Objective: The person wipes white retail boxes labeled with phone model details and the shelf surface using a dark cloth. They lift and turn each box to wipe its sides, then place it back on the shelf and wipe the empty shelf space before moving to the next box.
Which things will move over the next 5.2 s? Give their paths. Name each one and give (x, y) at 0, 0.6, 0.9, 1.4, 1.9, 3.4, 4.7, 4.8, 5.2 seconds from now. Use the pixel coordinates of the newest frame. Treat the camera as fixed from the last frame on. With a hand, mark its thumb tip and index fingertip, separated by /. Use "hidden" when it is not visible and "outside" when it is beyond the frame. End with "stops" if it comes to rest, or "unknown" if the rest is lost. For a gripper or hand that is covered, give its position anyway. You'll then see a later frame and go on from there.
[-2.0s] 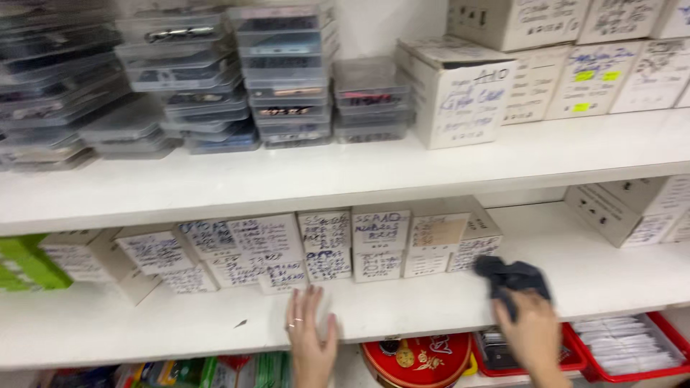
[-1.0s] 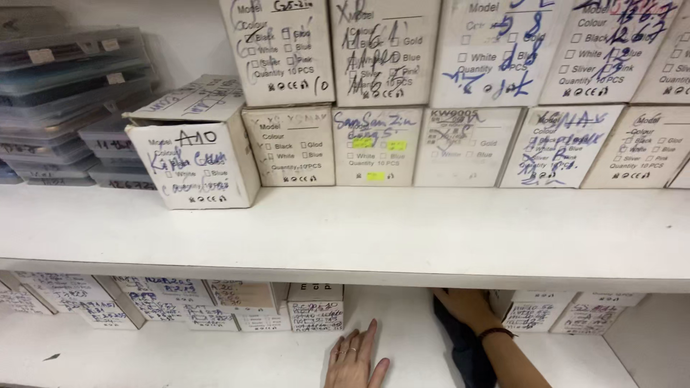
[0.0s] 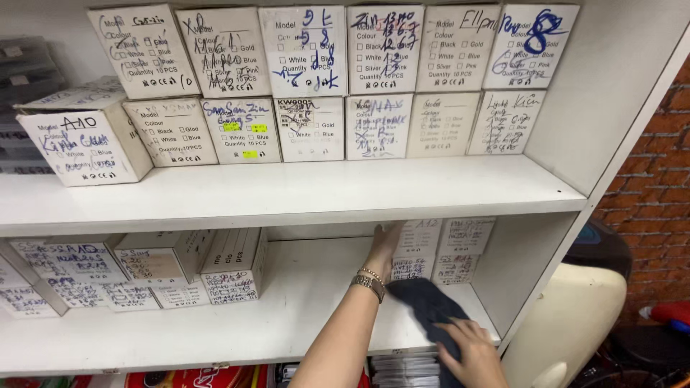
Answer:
dark gray cloth: (431, 313) (417, 321) (301, 312) (338, 308) (360, 318) (428, 339) (372, 304) (366, 299) (383, 315)
white box labeled A12: (416, 237) (318, 298) (299, 305) (298, 307) (307, 306) (217, 254) stops
white box with handwritten label: (411, 269) (411, 269) (411, 269) (411, 269) (411, 269) (408, 253) (337, 303) (334, 308) (337, 312)
left hand: (408, 206)/(380, 216) (287, 304)/(291, 298) (303, 349)/(244, 300) (312, 352)/(272, 305) (307, 359)/(270, 314) (414, 242)/(383, 240) (352, 337)/(283, 291) (350, 339)/(296, 287) (329, 362)/(287, 299)
right hand: (439, 347)/(436, 321) (430, 291)/(425, 286) (296, 321)/(295, 301) (334, 286)/(342, 271) (349, 294)/(361, 288) (433, 308)/(453, 281) (335, 279)/(336, 260) (334, 291)/(332, 269) (377, 256)/(366, 254)

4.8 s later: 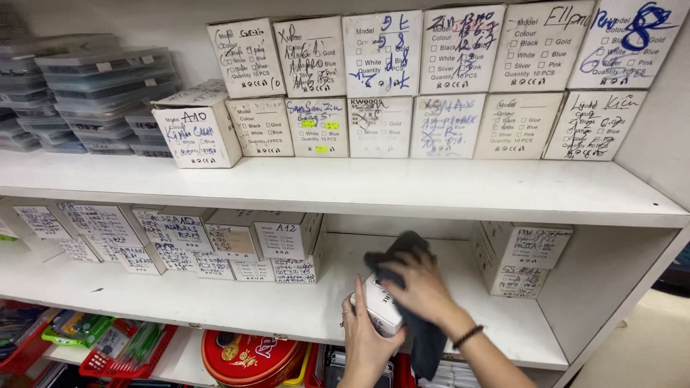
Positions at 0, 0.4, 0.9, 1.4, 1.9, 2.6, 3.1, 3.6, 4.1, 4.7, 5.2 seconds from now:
dark gray cloth: (418, 296) (434, 316) (391, 299) (455, 278) (434, 317) (414, 333) (375, 310) (490, 314) (505, 317) (494, 345) (426, 305)
white box with handwritten label: (386, 300) (388, 305) (342, 269) (362, 266) (382, 271) (373, 263) (334, 250) stops
white box with handwritten label: (528, 244) (528, 244) (528, 244) (528, 244) (528, 244) (528, 244) (528, 244) (528, 244) (518, 242) (414, 313) (403, 335)
left hand: (400, 333)/(351, 275) (378, 350)/(343, 284) (352, 304)/(298, 273) (381, 295)/(327, 271) (394, 261)/(394, 246) (415, 273)/(392, 249) (357, 259)/(358, 240) (497, 208)/(501, 226) (515, 205)/(512, 223) (393, 324)/(381, 299) (403, 333)/(386, 306)
right hand: (387, 284)/(386, 263) (432, 256)/(420, 253) (370, 331)/(371, 308) (431, 275)/(438, 259) (429, 336)/(432, 316) (421, 317)/(445, 293) (385, 278)/(397, 260) (465, 328)/(470, 307) (490, 332)/(494, 312) (490, 338)/(491, 318) (413, 306)/(418, 273)

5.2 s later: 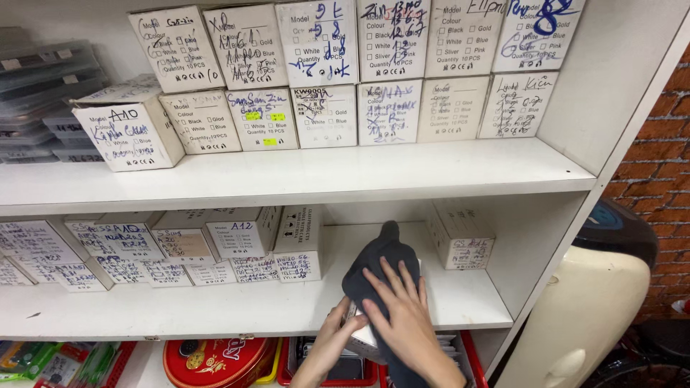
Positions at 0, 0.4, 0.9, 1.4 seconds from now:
dark gray cloth: (386, 286) (423, 325) (420, 334) (433, 324)
white box with handwritten label: (369, 318) (370, 341) (376, 331) (376, 280)
left hand: (367, 315)/(351, 292) (388, 328)/(354, 287) (373, 336)/(339, 282) (352, 255)/(348, 264)
right hand: (373, 288)/(377, 257) (413, 278)/(410, 278) (405, 310)/(399, 287) (444, 288)/(436, 288)

